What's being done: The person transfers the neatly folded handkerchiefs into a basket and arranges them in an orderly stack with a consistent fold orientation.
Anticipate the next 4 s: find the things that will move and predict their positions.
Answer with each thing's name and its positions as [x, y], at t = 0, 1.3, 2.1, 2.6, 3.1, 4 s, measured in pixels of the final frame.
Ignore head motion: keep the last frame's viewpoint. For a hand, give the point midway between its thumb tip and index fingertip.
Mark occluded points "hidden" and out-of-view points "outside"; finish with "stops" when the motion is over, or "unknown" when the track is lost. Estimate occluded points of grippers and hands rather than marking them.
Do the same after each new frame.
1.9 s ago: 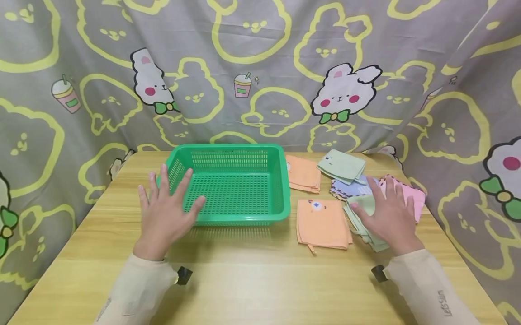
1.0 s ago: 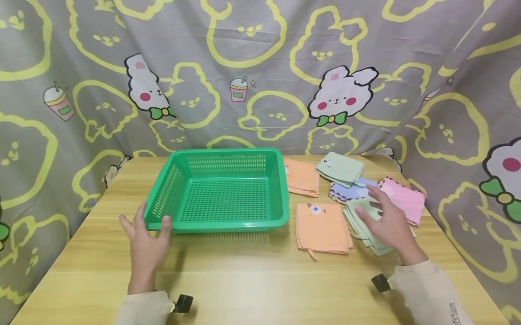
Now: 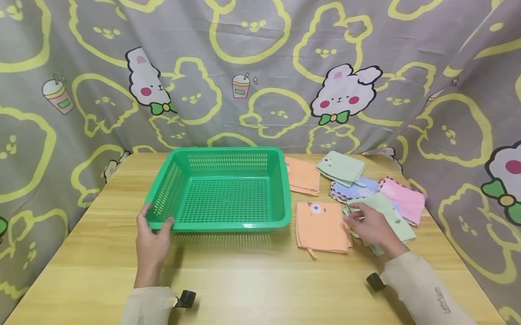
orange folded handkerchief with bear face: [322, 226] [321, 225] [323, 222] [325, 217] [328, 214] [328, 210]
right hand: [348, 213] [331, 219] [334, 204] [334, 197] [337, 193] [335, 188]

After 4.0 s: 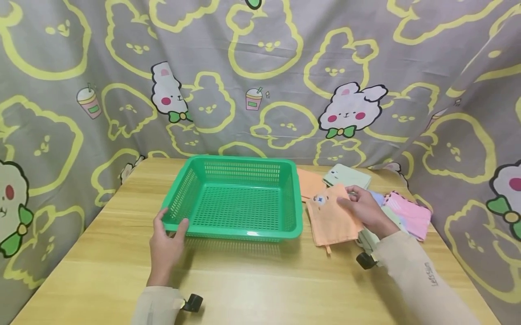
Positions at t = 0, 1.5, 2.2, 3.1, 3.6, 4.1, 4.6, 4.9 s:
orange folded handkerchief with bear face: [334, 217] [334, 201] [333, 196] [331, 185] [328, 181] [322, 177] [315, 172] [308, 173]
right hand: [341, 197] [342, 181] [342, 176] [339, 162] [336, 158] [329, 153] [321, 149] [315, 149]

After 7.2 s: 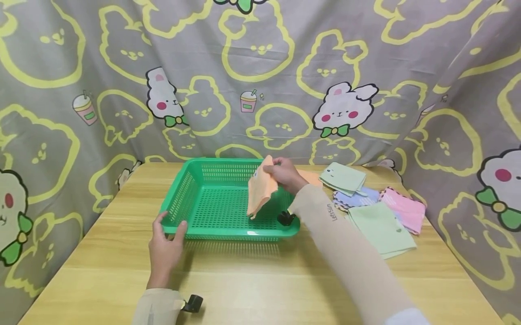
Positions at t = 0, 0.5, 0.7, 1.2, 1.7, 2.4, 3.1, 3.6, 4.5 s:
orange folded handkerchief with bear face: [260, 188] [249, 192] [248, 195] [244, 202] [245, 206] stops
right hand: [266, 168] [256, 173] [252, 177] [252, 185] [257, 191] [257, 194] [262, 190] stops

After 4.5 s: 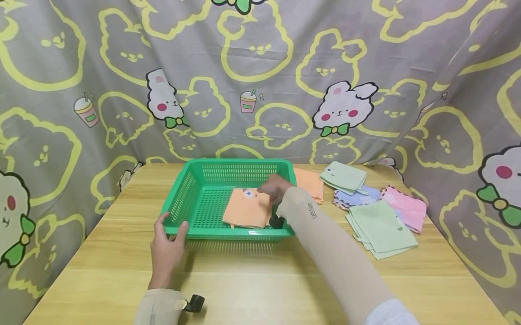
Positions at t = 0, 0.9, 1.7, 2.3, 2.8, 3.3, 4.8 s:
right hand: [262, 186] [269, 169] [289, 163] [310, 170] [334, 180] [363, 189] [395, 222]

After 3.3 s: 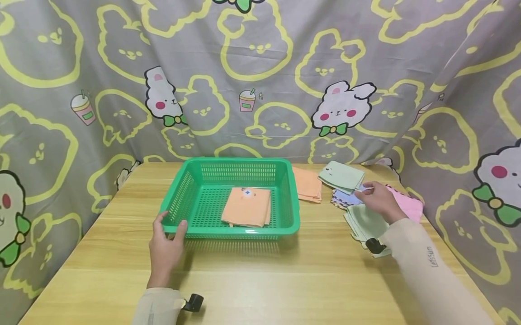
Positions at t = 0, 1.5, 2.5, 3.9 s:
right hand: [361, 188] [393, 221] [390, 213] [380, 198]

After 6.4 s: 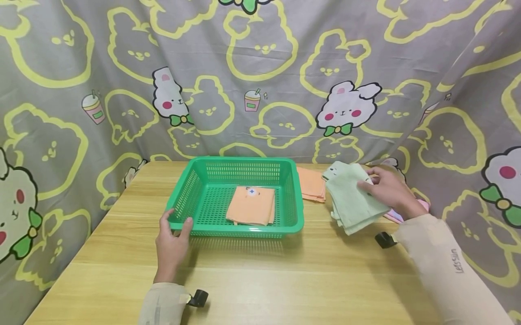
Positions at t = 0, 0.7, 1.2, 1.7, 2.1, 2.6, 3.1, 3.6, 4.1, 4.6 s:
light green folded handkerchief: [356, 198] [350, 192] [348, 187] [346, 182] [344, 180] [340, 175] [335, 173] [328, 172] [321, 173] [312, 175]
right hand: [360, 179] [355, 174] [354, 169] [353, 162] [351, 159] [349, 151] [343, 150] [335, 149] [329, 149] [320, 150]

